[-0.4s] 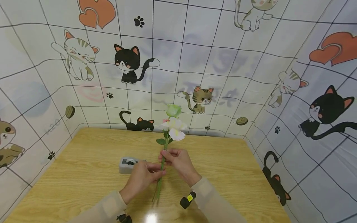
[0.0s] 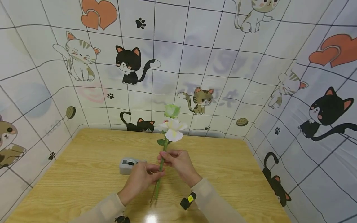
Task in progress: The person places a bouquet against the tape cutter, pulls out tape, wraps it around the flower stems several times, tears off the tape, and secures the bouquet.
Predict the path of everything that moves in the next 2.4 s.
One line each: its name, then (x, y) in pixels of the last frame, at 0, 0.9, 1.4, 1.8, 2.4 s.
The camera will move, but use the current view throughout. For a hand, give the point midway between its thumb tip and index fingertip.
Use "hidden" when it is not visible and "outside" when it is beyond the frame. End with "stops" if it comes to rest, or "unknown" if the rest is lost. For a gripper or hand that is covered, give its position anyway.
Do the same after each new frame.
white and green flower bouquet: (165, 146) (155, 145) (139, 142) (120, 138) (103, 145)
left hand: (167, 174) (155, 170) (139, 163) (120, 157) (101, 164)
right hand: (162, 154) (171, 156) (186, 158) (200, 157) (215, 158)

